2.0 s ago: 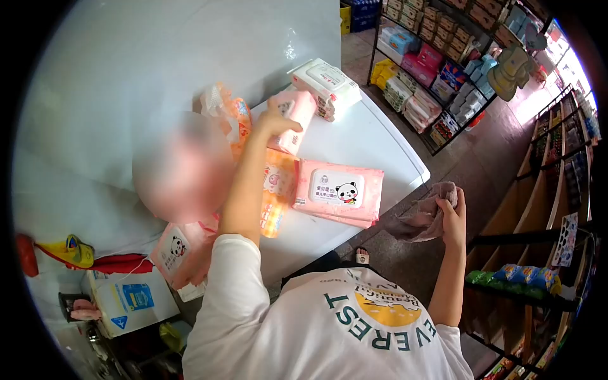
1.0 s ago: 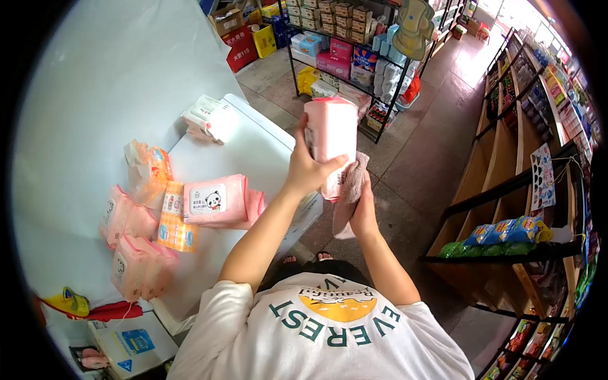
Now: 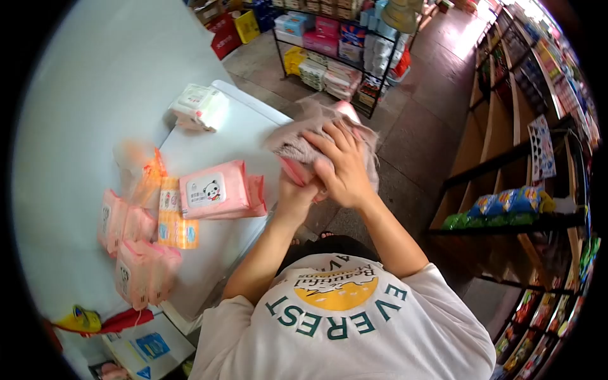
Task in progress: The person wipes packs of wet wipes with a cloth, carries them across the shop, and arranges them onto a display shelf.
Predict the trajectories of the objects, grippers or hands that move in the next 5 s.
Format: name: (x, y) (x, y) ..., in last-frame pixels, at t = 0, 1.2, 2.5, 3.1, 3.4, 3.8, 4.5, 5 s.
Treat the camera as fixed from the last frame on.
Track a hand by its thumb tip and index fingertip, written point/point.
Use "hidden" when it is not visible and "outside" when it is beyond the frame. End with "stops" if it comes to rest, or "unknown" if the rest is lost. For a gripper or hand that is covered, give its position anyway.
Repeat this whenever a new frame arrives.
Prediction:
pink panda wet wipes pack: (313, 157) (323, 177) (311, 168) (177, 150) (165, 199) (182, 172) (209, 188) (261, 145)
pink panda wet wipes pack: (214, 189) (214, 189) (214, 189) (214, 189) (214, 189) (214, 189) (215, 214) (294, 126)
grey-brown cloth: (318, 141) (351, 111) (330, 118) (315, 146) (268, 140) (255, 133) stops
left hand: (325, 177)/(313, 156) (287, 184)/(295, 159) (303, 189)/(292, 142) (171, 154)/(157, 157) (148, 207)/(140, 195) (151, 194)/(154, 195) (176, 206)/(189, 191) (196, 196)/(214, 165)
right hand: (312, 166)/(311, 135) (371, 126)/(354, 121) (336, 98)/(320, 101) (277, 100)/(268, 106) (218, 136)/(225, 124) (196, 154)/(205, 144) (229, 163)/(213, 164) (314, 94)/(281, 105)

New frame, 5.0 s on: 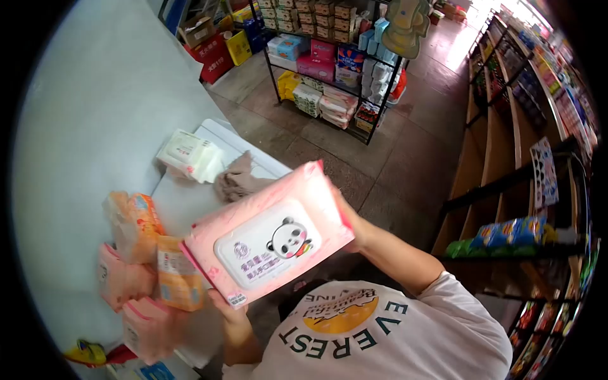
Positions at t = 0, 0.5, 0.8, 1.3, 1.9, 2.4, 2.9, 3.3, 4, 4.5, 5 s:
pink panda wet wipes pack: (268, 237) (388, 130) (337, 85) (262, 44) (214, 27) (211, 15) (245, 0) outside (266, 1) (283, 17) (297, 33)
pink panda wet wipes pack: (300, 193) (374, 108) (321, 72) hidden hidden hidden hidden hidden outside (289, 17) (306, 34)
pink panda wet wipes pack: hidden hidden hidden hidden hidden hidden hidden hidden outside (292, 16) (312, 32)
left hand: (203, 292)/(216, 250) (351, 157)/(350, 150) (308, 108)/(313, 107) (243, 54)/(246, 61) (199, 34)/(203, 39) (199, 19)/(205, 23) outside/(243, 3) outside outside/(272, 2) (283, 10)/(297, 13) (297, 30)/(312, 24)
right hand: (328, 180)/(287, 184) (413, 93)/(389, 107) (352, 53)/(335, 68) (273, 23)/(263, 36) (220, 16)/(215, 25) (219, 7)/(222, 10) outside outside (268, 1)/(270, 5) (288, 22)/(291, 24) (295, 35)/(303, 37)

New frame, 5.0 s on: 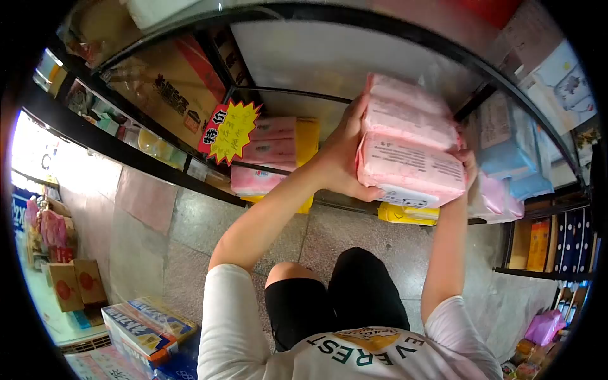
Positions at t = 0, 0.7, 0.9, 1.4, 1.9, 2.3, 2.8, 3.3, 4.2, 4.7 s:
pink panda wet wipes pack: (411, 174) (413, 171) (401, 167) (422, 163) (426, 166) (430, 168) (429, 171) (427, 171) (427, 184) (420, 206)
pink panda wet wipes pack: (410, 126) (419, 131) (410, 127) (428, 124) (429, 127) (433, 129) (433, 130) (437, 132) (437, 144) (429, 160)
pink panda wet wipes pack: (409, 95) (431, 104) (426, 101) (437, 99) (438, 102) (438, 102) (438, 102) (438, 102) (427, 101) (412, 111)
left hand: (377, 192)/(365, 92) (380, 194)/(370, 108) (364, 189)/(366, 132) (393, 184)/(388, 123) (394, 155)/(380, 98) (406, 104)/(403, 87) (388, 92)/(387, 81) (404, 114)/(402, 100) (414, 112)/(425, 84) (410, 91)/(405, 85)
right hand: (460, 154)/(452, 121) (439, 195)/(472, 159) (413, 202)/(453, 168) (429, 194)/(457, 169) (422, 212)/(454, 194) (413, 198)/(452, 190) (418, 199)/(453, 192) (420, 201)/(458, 195) (434, 195)/(440, 156) (428, 216)/(436, 185)

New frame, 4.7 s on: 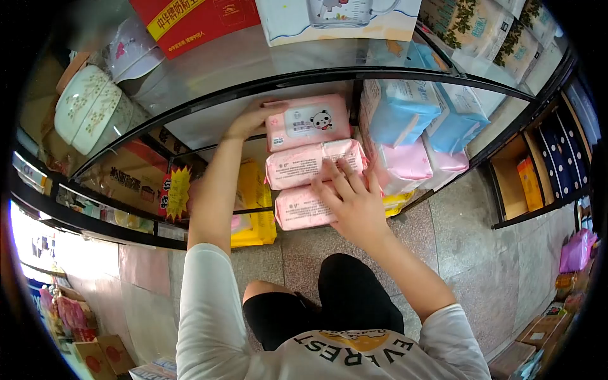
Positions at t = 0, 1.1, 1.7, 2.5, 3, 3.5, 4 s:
pink panda wet wipes pack: (318, 205) (327, 216) (318, 200) (276, 168) (320, 89) (323, 85) hidden
pink panda wet wipes pack: (313, 161) (307, 114) (321, 116) (322, 119) (322, 119) (322, 119) hidden
pink panda wet wipes pack: (307, 122) (319, 145) (319, 145) (319, 145) (319, 145) (319, 145) hidden
left hand: (286, 108)/(289, 103) (262, 91)/(264, 91) (311, 141)/(318, 92) (281, 202)/(248, 160) (291, 76)/(277, 96) (313, 111)/(288, 76) (307, 274)/(308, 230)
right hand: (337, 211)/(321, 181) (340, 217)/(320, 204) (337, 213)/(314, 182) (314, 181)/(295, 119) (362, 233)/(363, 216) (368, 236)/(371, 219) (458, 324)/(461, 310)

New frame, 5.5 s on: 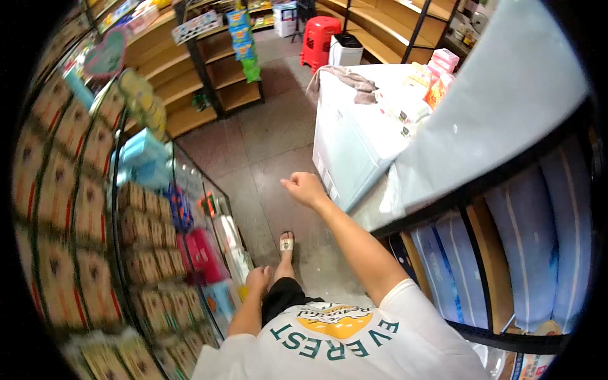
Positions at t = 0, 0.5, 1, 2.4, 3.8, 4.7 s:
stack of pink wet wipes packs: (443, 63) (443, 63) (443, 63) (443, 63) (448, 54) (301, 42)
left hand: (270, 267)/(264, 273) (243, 149)/(239, 160) (251, 115)/(248, 115) (438, 45)/(437, 57) (443, 60)/(439, 70) (325, 48)/(317, 63)
right hand: (284, 181)/(293, 186) (324, 67)/(326, 69) (360, 38)/(359, 39) (441, 67)/(450, 71) (448, 43)/(450, 63) (278, 24)/(276, 40)

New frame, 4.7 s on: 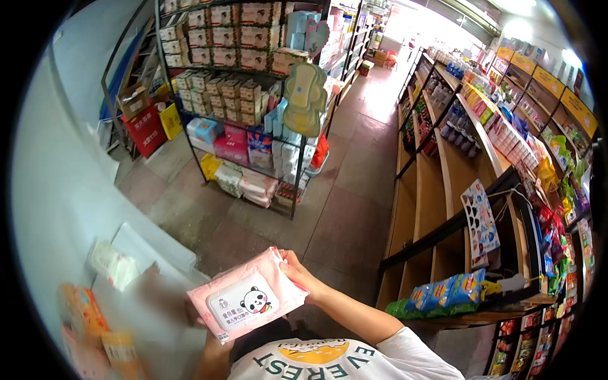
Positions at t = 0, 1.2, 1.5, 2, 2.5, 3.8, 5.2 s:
stack of pink wet wipes packs: (247, 296) (151, 129) (140, 118) (143, 107) (171, 85) (222, 113) hidden
left hand: (193, 293)/(203, 277) (134, 141)/(141, 140) (125, 126)/(131, 125) (130, 106)/(136, 106) (163, 79)/(168, 83) (227, 115)/(235, 121) (159, 108)/(164, 111)
right hand: (279, 263)/(271, 257) (157, 117)/(153, 121) (144, 103)/(143, 110) (153, 98)/(156, 102) (184, 78)/(179, 84) (217, 106)/(216, 109) (140, 158)/(141, 162)

